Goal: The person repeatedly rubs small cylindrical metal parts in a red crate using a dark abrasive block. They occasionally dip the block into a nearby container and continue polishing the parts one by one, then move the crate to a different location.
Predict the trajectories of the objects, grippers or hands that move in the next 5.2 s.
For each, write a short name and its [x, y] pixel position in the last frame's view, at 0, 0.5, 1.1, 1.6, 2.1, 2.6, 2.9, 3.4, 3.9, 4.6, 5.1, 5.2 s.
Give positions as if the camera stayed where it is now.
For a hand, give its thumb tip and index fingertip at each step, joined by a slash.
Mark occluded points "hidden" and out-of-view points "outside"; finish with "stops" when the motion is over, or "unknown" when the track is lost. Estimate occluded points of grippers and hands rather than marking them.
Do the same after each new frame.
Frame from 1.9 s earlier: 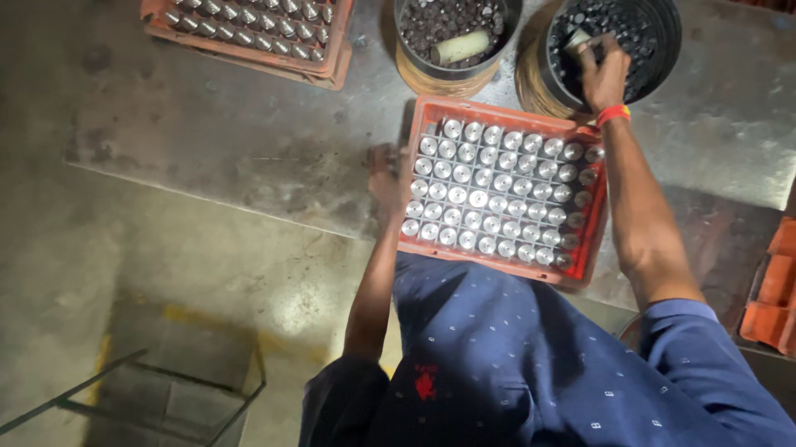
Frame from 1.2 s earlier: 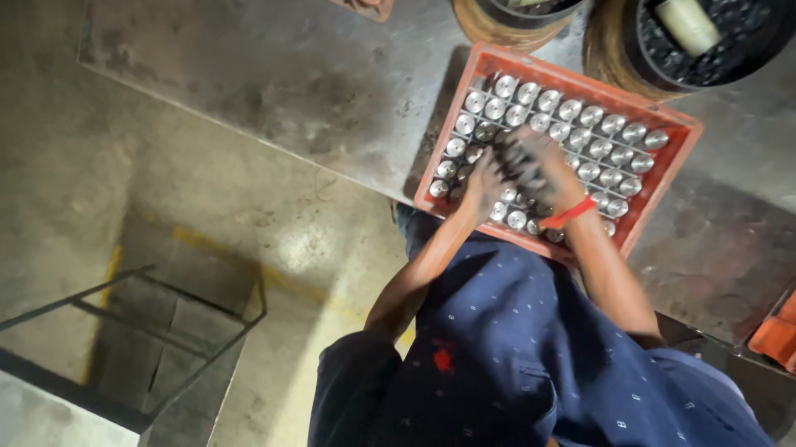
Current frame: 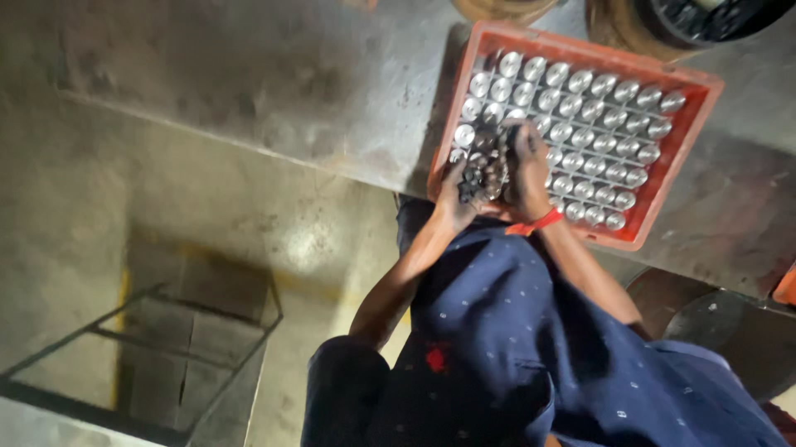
handful of small black pieces: [481, 174] [415, 196] [430, 188] [462, 169] [445, 171] [453, 163] [446, 164] [448, 164] [456, 172] [446, 196] [469, 196] [460, 196]
left hand: [465, 159]/[476, 161] [402, 177]/[413, 185] [419, 168]/[431, 168] [456, 143]/[456, 139] [436, 143]/[448, 147] [447, 140]/[458, 139] [439, 137]/[451, 139] [437, 141]/[451, 141] [456, 151]/[461, 139] [440, 177]/[449, 173] [476, 179]/[475, 176] [457, 173]/[470, 177]
right hand: [517, 129]/[502, 133] [462, 179]/[459, 174] [467, 158]/[462, 148] [466, 167]/[464, 154] [473, 125]/[471, 119] [487, 122]/[487, 112] [474, 118]/[478, 105] [488, 105]/[489, 90] [489, 110]/[491, 94] [475, 196]/[479, 188] [496, 190]/[495, 182] [504, 190]/[504, 183]

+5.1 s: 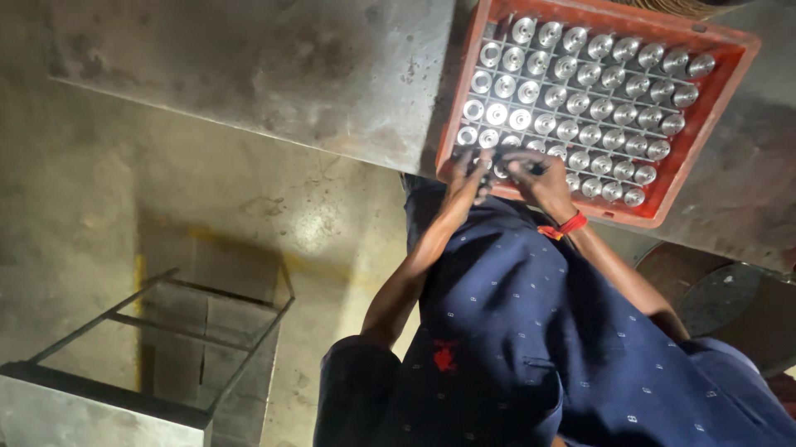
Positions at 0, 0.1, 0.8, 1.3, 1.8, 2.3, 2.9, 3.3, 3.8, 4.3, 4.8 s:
handful of small black pieces: [479, 174] [469, 174] [493, 173] [480, 173] [494, 171] [509, 175] [509, 177] [548, 186] [531, 179] [556, 188] [544, 178]
left hand: [486, 156]/[485, 153] [466, 150]/[480, 154] [506, 168]/[509, 160] [487, 149]/[494, 152] [494, 153]/[509, 152] [522, 165]/[526, 156] [512, 156]/[519, 155] [558, 178]/[566, 162] [538, 155]/[550, 161] [565, 166]/[572, 164] [554, 156]/[564, 164]
right hand: [507, 167]/[505, 159] [515, 167]/[515, 159] [510, 177]/[509, 167] [514, 177]/[518, 170] [544, 181]/[549, 167] [538, 182]/[549, 157] [548, 186]/[553, 179] [564, 182]/[552, 174] [565, 189]/[567, 180] [590, 181]/[587, 174] [580, 195]/[587, 179]

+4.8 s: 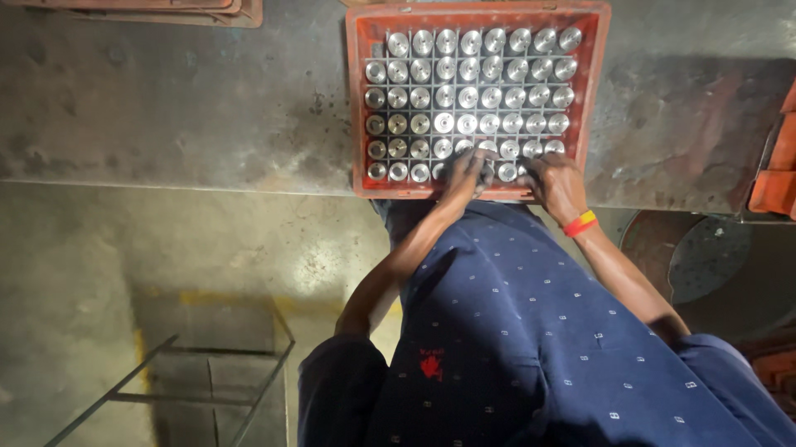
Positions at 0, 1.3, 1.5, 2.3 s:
handful of small black pieces: [483, 173] [497, 178] [488, 178] [425, 169]
left hand: [485, 149]/[498, 155] [505, 167]/[511, 158] [495, 163]/[501, 160] [426, 156]/[428, 149]
right hand: [521, 181]/[523, 164] [534, 167]/[536, 155] [557, 161]/[557, 150] unknown

